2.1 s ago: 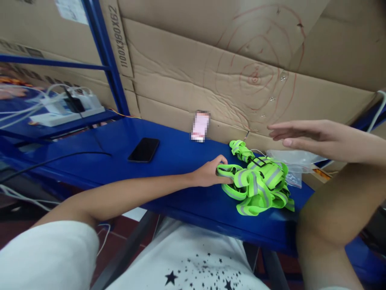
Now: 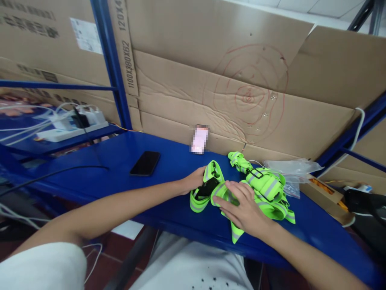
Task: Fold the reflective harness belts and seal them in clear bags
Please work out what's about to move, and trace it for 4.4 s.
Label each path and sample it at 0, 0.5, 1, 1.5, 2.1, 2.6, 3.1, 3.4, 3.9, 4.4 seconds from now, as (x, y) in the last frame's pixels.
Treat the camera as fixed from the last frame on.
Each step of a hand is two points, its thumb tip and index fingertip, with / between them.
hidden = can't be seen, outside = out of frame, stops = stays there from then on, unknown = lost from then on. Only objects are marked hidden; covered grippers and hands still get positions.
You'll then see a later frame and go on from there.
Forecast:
neon green reflective harness belt with black buckle: (212, 192) (213, 194) (215, 197) (227, 195) (230, 211) (234, 193) (253, 179) (256, 166) (253, 149) (249, 136)
left hand: (218, 182)/(219, 176) (221, 181)/(219, 175) (220, 191)/(223, 178) (226, 195)/(227, 167) (217, 188)/(226, 183) (209, 180)/(219, 177) (216, 205)/(222, 185) (215, 189)/(217, 164) (204, 157)/(202, 152) (206, 170)/(213, 155)
right hand: (225, 206)/(214, 200) (220, 207)/(214, 193) (225, 201)/(207, 196) (230, 194)/(236, 174) (233, 192)/(236, 178) (267, 162)/(254, 175) (288, 159)/(269, 175) (296, 158)/(273, 167) (298, 148)/(284, 149) (291, 107)/(293, 104)

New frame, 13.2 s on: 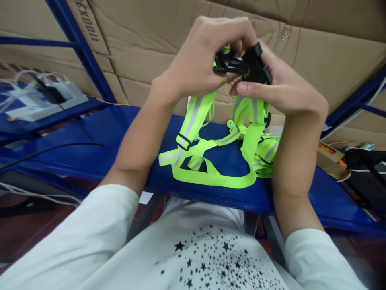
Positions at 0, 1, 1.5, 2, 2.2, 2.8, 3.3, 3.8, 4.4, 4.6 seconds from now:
neon green reflective harness belt with black buckle: (214, 125) (211, 130) (211, 136) (230, 101) (233, 97) (230, 100) (227, 96) (223, 93) (251, 116) (218, 172)
left hand: (254, 74)/(250, 61) (231, 90)/(243, 52) (226, 96)/(253, 47) (243, 71)/(256, 46) (243, 72)/(254, 61) (253, 2)/(255, 37) (248, 49)/(252, 36) (247, 63)/(243, 48) (258, 107)/(301, 111) (231, 123)/(266, 144)

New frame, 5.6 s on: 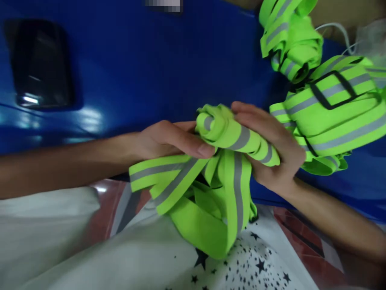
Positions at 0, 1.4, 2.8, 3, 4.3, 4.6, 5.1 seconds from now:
neon green reflective harness belt with black buckle: (216, 169) (221, 139) (216, 141) (210, 149) (220, 138) (221, 136) (220, 133)
left hand: (221, 152)/(247, 142) (241, 141)/(248, 130) (238, 116)/(248, 125) (241, 118)/(245, 129) (235, 128)/(238, 113) (237, 130)/(237, 109) (233, 128)/(240, 109)
right hand: (240, 147)/(239, 116) (259, 107)/(257, 100) (251, 134)/(238, 113) (251, 136)/(239, 113) (258, 118)/(274, 58) (256, 108)/(257, 70) (253, 99)/(250, 81)

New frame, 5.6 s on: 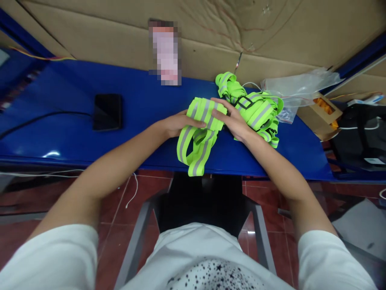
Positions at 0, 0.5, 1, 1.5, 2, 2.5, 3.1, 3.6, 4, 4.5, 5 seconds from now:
neon green reflective harness belt with black buckle: (201, 130) (201, 131) (203, 132) (209, 137) (209, 133) (210, 129) (208, 125) (209, 122) (209, 119) (205, 126) (206, 116)
left hand: (208, 126)/(212, 117) (207, 123)/(212, 120) (209, 125)/(215, 119) (208, 126)/(216, 121) (212, 137)/(218, 131) (194, 110)/(216, 120) (205, 136)/(208, 107) (202, 133)/(210, 105) (193, 110)/(212, 102) (206, 125)/(212, 118) (209, 124)/(207, 104)
right hand: (211, 111)/(209, 103) (211, 111)/(207, 108) (211, 112)/(208, 108) (213, 117)/(213, 110) (214, 125)/(211, 108) (219, 132)/(208, 118) (211, 122)/(215, 98) (209, 124)/(211, 108) (220, 125)/(212, 115) (211, 144)/(199, 128) (212, 119)/(218, 97)

